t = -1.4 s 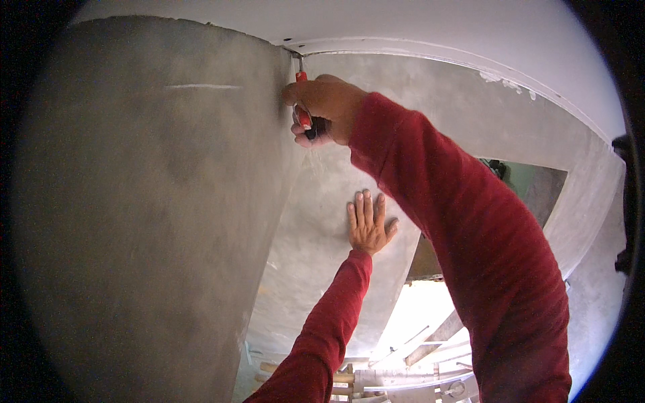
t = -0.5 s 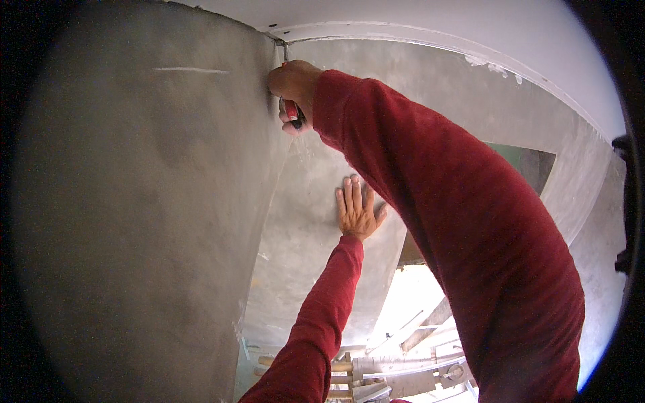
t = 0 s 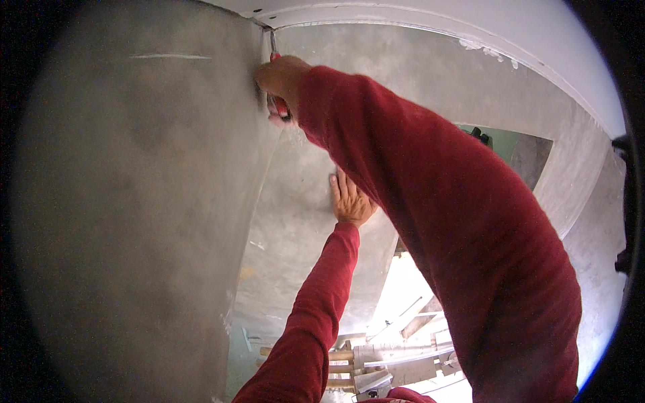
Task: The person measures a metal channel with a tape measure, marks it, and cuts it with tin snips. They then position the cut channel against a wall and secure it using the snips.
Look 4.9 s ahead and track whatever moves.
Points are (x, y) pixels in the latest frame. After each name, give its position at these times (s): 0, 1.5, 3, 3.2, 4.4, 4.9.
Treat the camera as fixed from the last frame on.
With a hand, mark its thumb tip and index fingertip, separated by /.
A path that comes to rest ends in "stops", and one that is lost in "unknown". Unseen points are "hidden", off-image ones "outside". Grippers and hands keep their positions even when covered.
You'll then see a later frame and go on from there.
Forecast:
tin snips with red and black handles: (276, 62) (396, 74) stops
left hand: (379, 193)/(359, 172) (285, 43)/(289, 43) (266, 32)/(268, 30) (264, 38)/(266, 39) (289, 45)/(279, 38) (322, 94)/(307, 75)
right hand: (248, 89)/(256, 93) (388, 86)/(403, 56) stops

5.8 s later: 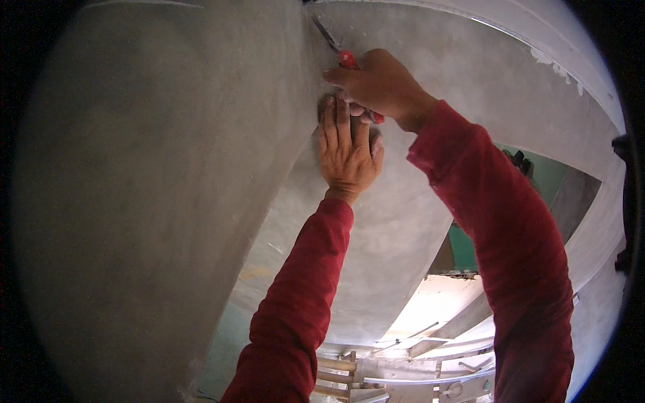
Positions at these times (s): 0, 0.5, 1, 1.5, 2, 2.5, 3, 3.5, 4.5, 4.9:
tin snips with red and black handles: (347, 60) (331, 56) (328, 58) (325, 55) (317, 57) (322, 58) (317, 53) (317, 53) (334, 77) (315, 54)
left hand: (379, 138)/(363, 106) (387, 146)/(357, 115) (386, 146)/(353, 114) (387, 147)/(360, 113) (385, 159)/(372, 120) (390, 165)/(387, 126) (388, 169)/(382, 128) (385, 171)/(381, 132) (380, 167)/(373, 157) (386, 166)/(382, 136)
right hand: (332, 75)/(355, 106) (317, 72)/(333, 89) (312, 75)/(329, 89) (313, 75)/(325, 90) (310, 75)/(321, 88) (309, 77)/(320, 88) (307, 72)/(319, 82) (307, 68)/(317, 82) (315, 81)/(331, 126) (294, 50)/(320, 105)

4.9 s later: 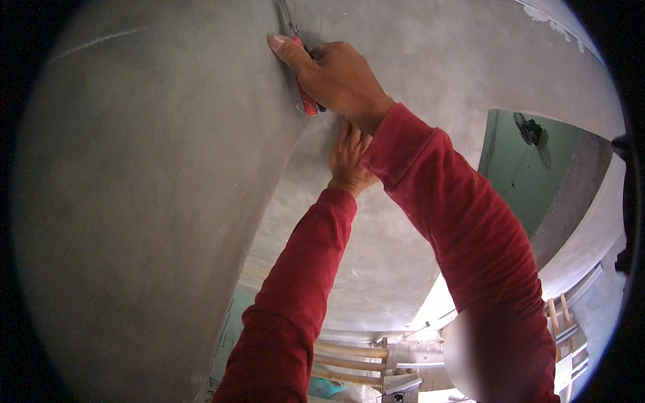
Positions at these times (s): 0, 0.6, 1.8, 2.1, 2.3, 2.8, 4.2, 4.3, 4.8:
tin snips with red and black handles: (298, 45) (297, 41) (299, 47) (298, 47) (297, 45) (300, 47) (316, 49) (313, 47) (308, 42)
left hand: (394, 148)/(386, 118) (394, 151)/(387, 116) (396, 141)/(389, 107) (394, 139)/(388, 106) (396, 141)/(390, 105) (391, 146)/(383, 112) (396, 150)/(391, 121) stops
right hand: (275, 45)/(314, 95) (274, 40)/(311, 91) (280, 44)/(309, 90) (273, 45)/(307, 87) (273, 44)/(306, 87) (277, 43)/(308, 87) (307, 70)/(322, 89) (310, 70)/(326, 88) (300, 62)/(320, 75)

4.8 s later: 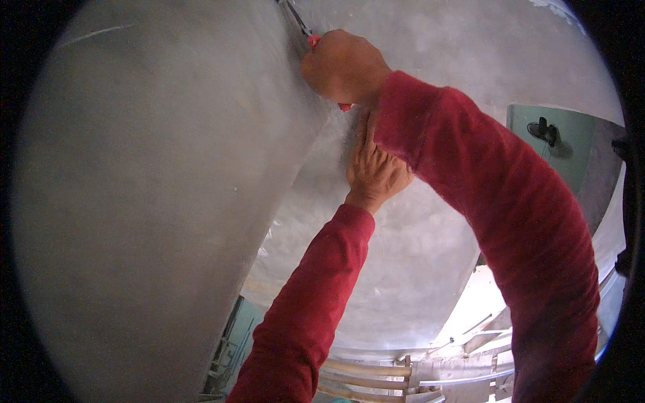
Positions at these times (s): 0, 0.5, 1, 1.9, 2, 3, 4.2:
tin snips with red and black handles: (314, 42) (308, 46) (308, 49) (372, 51) (389, 49) (473, 44) hidden
left hand: (417, 160)/(407, 120) (415, 166)/(397, 127) (409, 172)/(396, 133) (412, 152)/(403, 113) (412, 151)/(403, 112) (383, 115)/(382, 92) (234, 11)/outside
right hand: (308, 63)/(330, 77) (309, 69)/(322, 77) (301, 68)/(321, 81) (377, 60)/(393, 50) (394, 56)/(403, 42) (470, 37)/(481, 13) unknown

